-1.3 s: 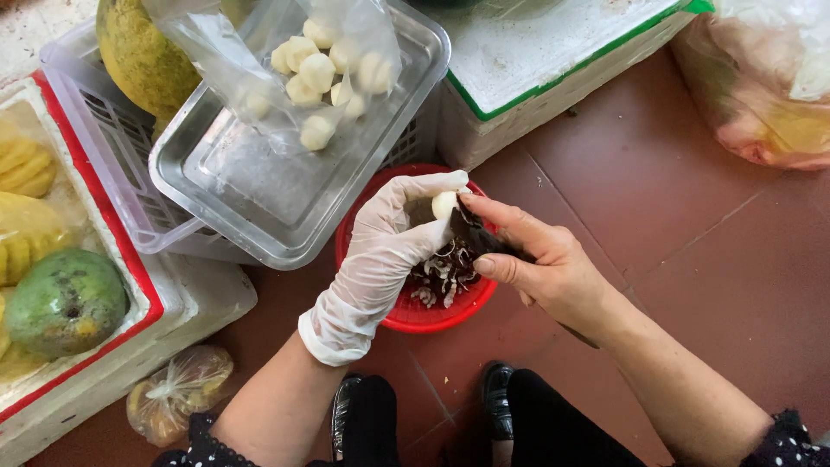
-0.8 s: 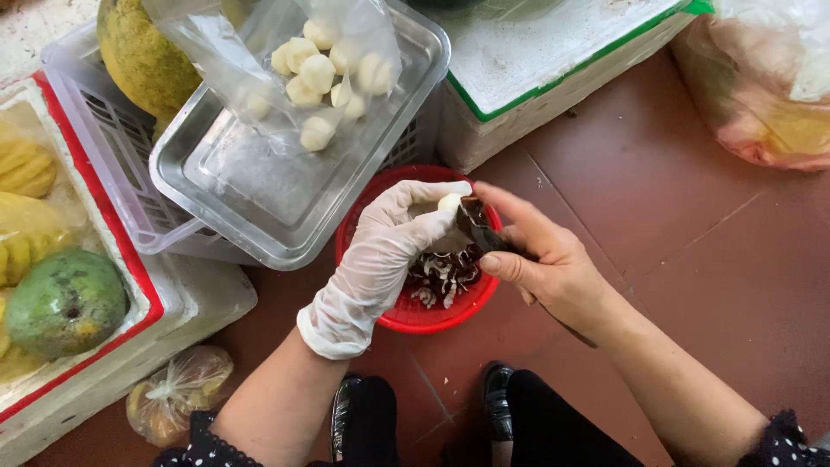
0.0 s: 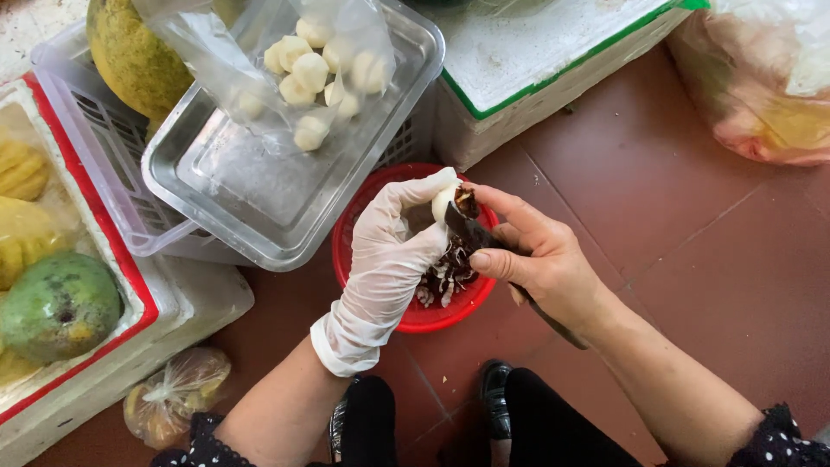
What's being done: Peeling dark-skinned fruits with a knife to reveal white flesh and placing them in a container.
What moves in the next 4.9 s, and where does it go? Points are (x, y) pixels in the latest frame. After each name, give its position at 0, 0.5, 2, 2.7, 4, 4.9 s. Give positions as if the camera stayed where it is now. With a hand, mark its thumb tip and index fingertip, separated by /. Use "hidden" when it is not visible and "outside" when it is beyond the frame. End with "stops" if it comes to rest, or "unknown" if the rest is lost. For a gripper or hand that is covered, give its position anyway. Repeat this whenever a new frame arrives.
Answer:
dark-bladed knife with wooden handle: (511, 270) (515, 277) (522, 277) (533, 289) (538, 281) (519, 267)
left hand: (472, 219)/(446, 180) (458, 208)/(446, 177) (469, 223)/(455, 191) (418, 197)/(433, 178) (428, 203)/(438, 191) (430, 206)/(440, 192)
right hand: (469, 259)/(471, 191) (475, 252)/(473, 191) (485, 249)/(479, 195) (496, 259)/(489, 180) (505, 254)/(487, 206) (470, 269)/(460, 212)

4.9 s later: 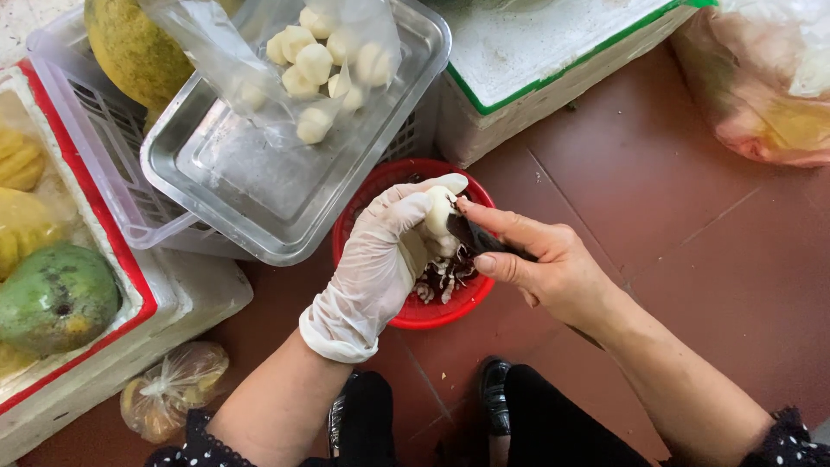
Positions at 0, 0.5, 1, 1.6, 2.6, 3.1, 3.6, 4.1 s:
small round white-fleshed water chestnut: (440, 208) (446, 210) (443, 208) (444, 210) (449, 203) (453, 203) (435, 213) (407, 203)
dark-bladed knife with wooden handle: (521, 262) (534, 276) (526, 265) (525, 263) (526, 264) (557, 271) (529, 291) (528, 295)
left hand: (432, 199)/(443, 186) (442, 197)/(452, 184) (432, 199)/(447, 185) (437, 206)/(449, 188) (444, 211)/(453, 187) (438, 211)/(458, 165) (433, 219)/(438, 155) (393, 208)/(415, 161)
right hand: (472, 263)/(462, 206) (499, 253)/(476, 211) (489, 268)/(478, 205) (485, 259)/(470, 204) (482, 263)/(471, 200) (536, 239)/(503, 181) (496, 264)/(463, 192) (480, 255)/(466, 205)

